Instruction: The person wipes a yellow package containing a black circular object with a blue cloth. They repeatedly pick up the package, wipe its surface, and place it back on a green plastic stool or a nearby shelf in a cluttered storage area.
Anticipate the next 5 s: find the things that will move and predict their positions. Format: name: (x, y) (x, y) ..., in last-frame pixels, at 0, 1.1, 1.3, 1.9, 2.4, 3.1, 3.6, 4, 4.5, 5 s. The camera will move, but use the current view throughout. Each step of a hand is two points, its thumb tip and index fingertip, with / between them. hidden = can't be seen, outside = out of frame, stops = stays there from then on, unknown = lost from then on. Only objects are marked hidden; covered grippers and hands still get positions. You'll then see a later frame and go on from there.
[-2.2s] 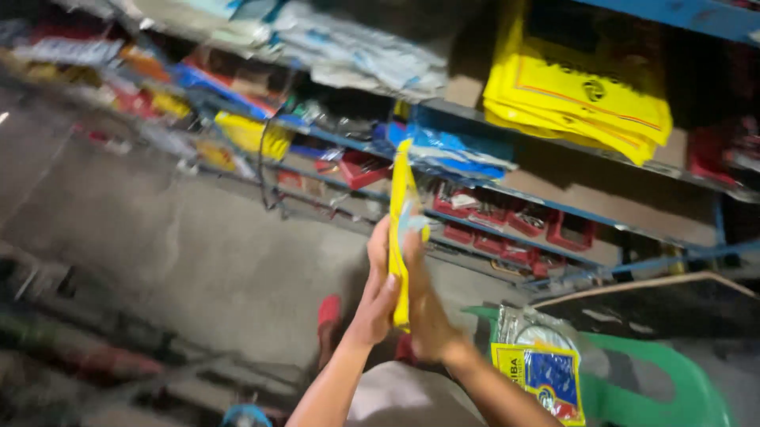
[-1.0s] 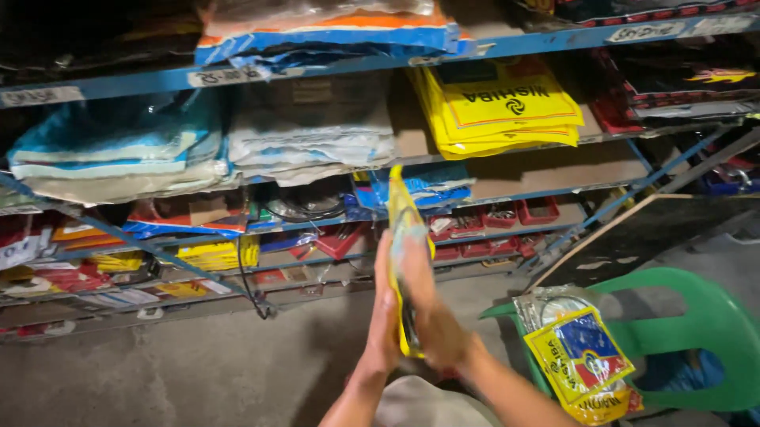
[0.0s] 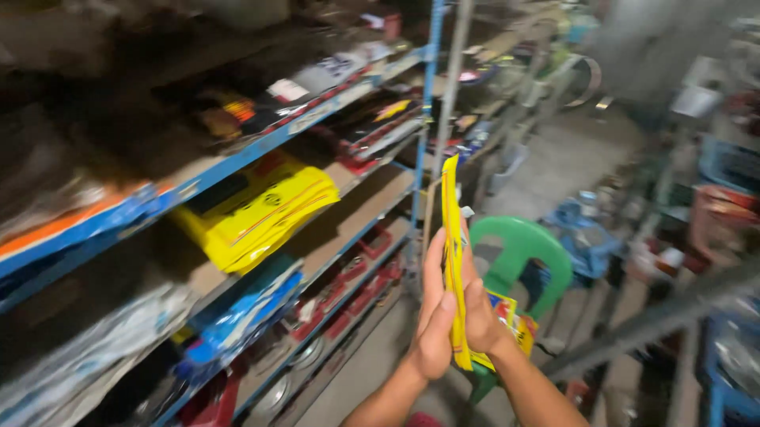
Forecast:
yellow Mishiba package with black coiled cable: (455, 263) (587, 296) (582, 300) (533, 284) (411, 278) (290, 324) (285, 369) (286, 382) (278, 364) (289, 367)
light blue cloth: (465, 237) (608, 287) (589, 279) (551, 255) (412, 248) (284, 311) (241, 379) (259, 359) (271, 390) (277, 341)
left hand: (451, 299)/(442, 235) (579, 322)/(585, 249) (578, 320)/(581, 255) (530, 309)/(527, 248) (392, 290)/(387, 242) (254, 351)/(248, 304) (235, 407)/(250, 387) (217, 421)/(223, 367) (225, 414)/(237, 350) (234, 410)/(259, 352)
right hand: (474, 286)/(449, 229) (603, 372)/(587, 288) (586, 350)/(569, 282) (550, 347)/(518, 272) (421, 294)/(400, 246) (316, 373)/(278, 334) (273, 409)/(225, 381) (286, 401)/(250, 376) outside/(253, 408) (301, 380)/(266, 353)

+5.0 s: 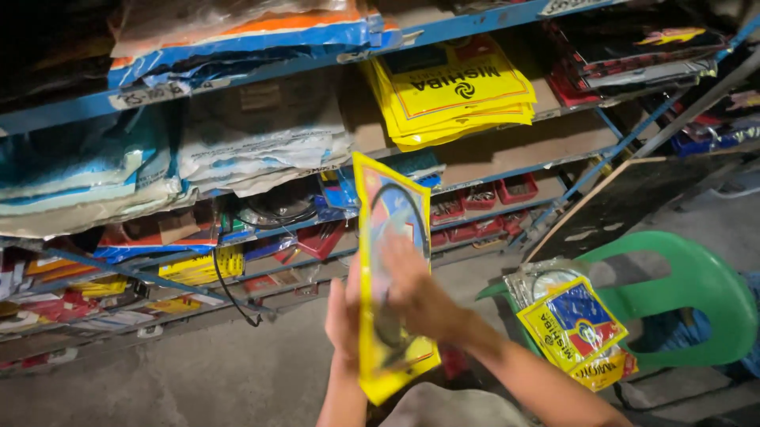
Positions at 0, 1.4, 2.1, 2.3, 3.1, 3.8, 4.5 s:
yellow Mishiba package with black coiled cable: (394, 278) (409, 305) (394, 272) (375, 287) (375, 295) (424, 268) (356, 287)
light blue cloth: (394, 247) (402, 231) (373, 265) (365, 250) (381, 206) (506, 264) (461, 289)
left hand: (337, 282)/(375, 247) (362, 298)/(378, 245) (346, 277)/(365, 228) (316, 297)/(339, 241) (355, 364)/(348, 257) (379, 297)/(357, 261) (318, 349)/(335, 322)
right hand: (396, 292)/(380, 251) (397, 270)/(396, 230) (384, 307)/(368, 253) (381, 293)/(356, 247) (382, 228)/(375, 193) (484, 255)/(471, 250) (477, 286)/(477, 263)

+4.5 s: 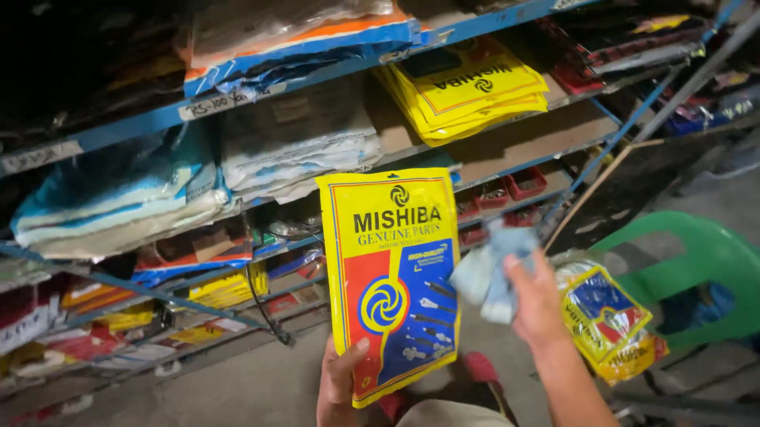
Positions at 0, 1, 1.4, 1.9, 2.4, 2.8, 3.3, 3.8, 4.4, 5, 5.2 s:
yellow Mishiba package with black coiled cable: (392, 282) (426, 270) (436, 256) (420, 263) (377, 275) (393, 283) (410, 267) (424, 257) (421, 280) (434, 270) (439, 273)
light blue cloth: (494, 270) (424, 271) (428, 264) (432, 307) (383, 308) (366, 301) (411, 292) (421, 291) (399, 267) (399, 279) (420, 248)
left hand: (365, 346)/(376, 320) (366, 318)/(418, 293) (397, 305)/(418, 281) (396, 323)/(409, 293) (350, 306)/(346, 267) (374, 309)/(375, 284) (382, 299)/(398, 276) (402, 293)/(412, 260) (379, 294)/(402, 269) (387, 302)/(399, 276) (389, 301)/(399, 256)
right hand: (509, 265)/(505, 244) (422, 285)/(418, 245) (431, 288)/(414, 239) (440, 316)/(415, 272) (396, 343)/(376, 277) (375, 318)/(356, 267) (415, 303)/(403, 253) (428, 307)/(413, 258) (408, 278)/(381, 243) (410, 291)/(388, 254) (423, 268)/(406, 222)

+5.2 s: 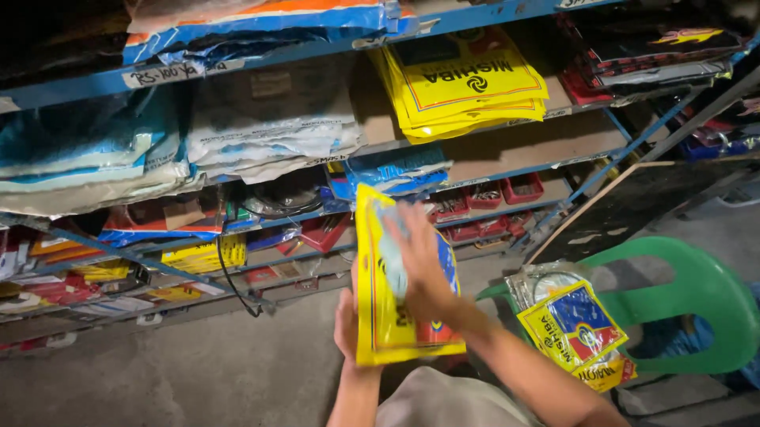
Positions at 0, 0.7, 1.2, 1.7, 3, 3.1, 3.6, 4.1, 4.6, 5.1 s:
yellow Mishiba package with black coiled cable: (406, 279) (408, 279) (414, 267) (415, 270) (400, 283) (392, 279) (393, 281) (402, 290) (385, 279) (389, 268)
light blue cloth: (393, 249) (369, 275) (375, 240) (384, 240) (376, 243) (371, 264) (366, 293) (377, 237) (376, 240) (351, 274)
left hand: (350, 298)/(371, 253) (345, 280)/(371, 259) (385, 290)/(371, 244) (391, 290)/(379, 248) (365, 282)/(384, 244) (357, 280)/(368, 235) (337, 287)/(362, 244) (346, 281)/(368, 247) (332, 281)/(361, 247) (350, 291)/(359, 283)
right hand: (392, 270)/(382, 220) (376, 294)/(363, 247) (368, 301)/(367, 227) (372, 280)/(375, 222) (381, 255)/(387, 209) (372, 268)/(378, 225) (370, 303)/(361, 250) (380, 256)/(365, 216) (364, 256)/(366, 208) (352, 297)/(347, 245)

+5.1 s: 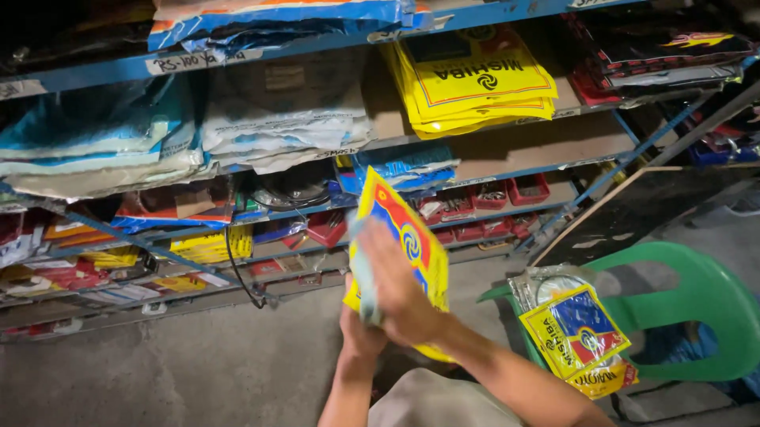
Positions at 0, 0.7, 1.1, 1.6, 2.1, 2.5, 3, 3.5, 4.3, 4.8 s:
yellow Mishiba package with black coiled cable: (400, 266) (402, 276) (396, 296) (403, 283) (420, 278) (409, 263) (372, 278) (364, 275) (388, 248) (368, 223)
light blue cloth: (365, 268) (382, 250) (393, 240) (385, 260) (388, 231) (420, 251) (442, 247) (462, 245) (419, 242) (392, 266)
left hand: (361, 287)/(370, 279) (346, 303)/(368, 263) (388, 322)/(382, 252) (341, 293)/(371, 261) (375, 303)/(375, 254) (404, 340)/(408, 288) (325, 320)/(297, 284) (318, 334)/(323, 303) (373, 319)/(369, 291) (341, 307)/(345, 288)
right hand: (365, 291)/(362, 240) (384, 268)/(377, 224) (395, 256)/(387, 220) (392, 291)/(379, 247) (388, 271)/(383, 228) (429, 248)/(409, 219) (426, 257)/(419, 252) (455, 249)/(451, 250) (421, 296)/(407, 257) (394, 308)/(374, 270)

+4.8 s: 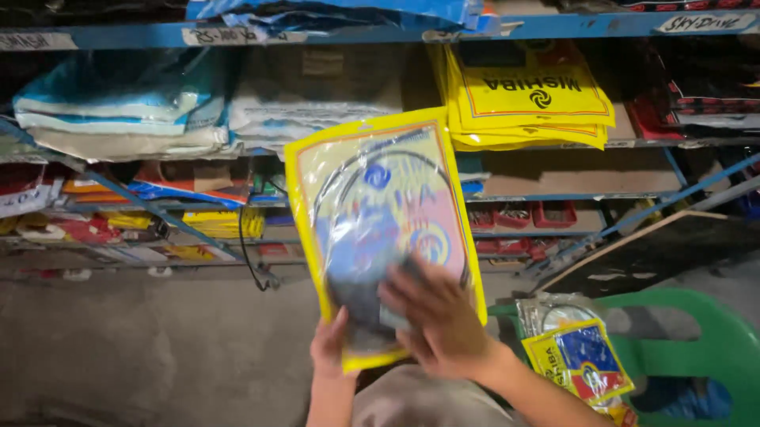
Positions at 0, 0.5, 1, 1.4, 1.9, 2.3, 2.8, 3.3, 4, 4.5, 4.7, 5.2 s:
yellow Mishiba package with black coiled cable: (382, 235) (368, 220) (361, 219) (359, 215) (330, 213) (332, 212) (356, 224) (368, 219) (384, 242) (380, 237) (381, 238) (428, 243)
light blue cloth: (401, 289) (398, 258) (392, 235) (396, 230) (361, 205) (301, 236) (312, 253) (367, 264) (386, 262) (380, 241) (380, 243) (458, 250)
left hand: (341, 317)/(348, 297) (323, 312)/(346, 280) (334, 338)/(332, 291) (355, 312)/(368, 301) (310, 301)/(310, 291) (292, 298)/(237, 276) (306, 297)/(298, 271) (334, 303)/(326, 281) (375, 311)/(365, 296) (367, 319)/(353, 280) (368, 307)/(346, 275) (394, 294)/(397, 265)
right hand: (396, 334)/(382, 291) (386, 309)/(381, 259) (392, 283)/(379, 241) (404, 271)/(387, 238) (368, 245)/(347, 206) (303, 264)/(287, 225) (310, 285)/(305, 245) (358, 304)/(350, 268) (395, 295)/(383, 268) (388, 275)/(373, 243) (382, 271)/(369, 242) (443, 274)/(445, 240)

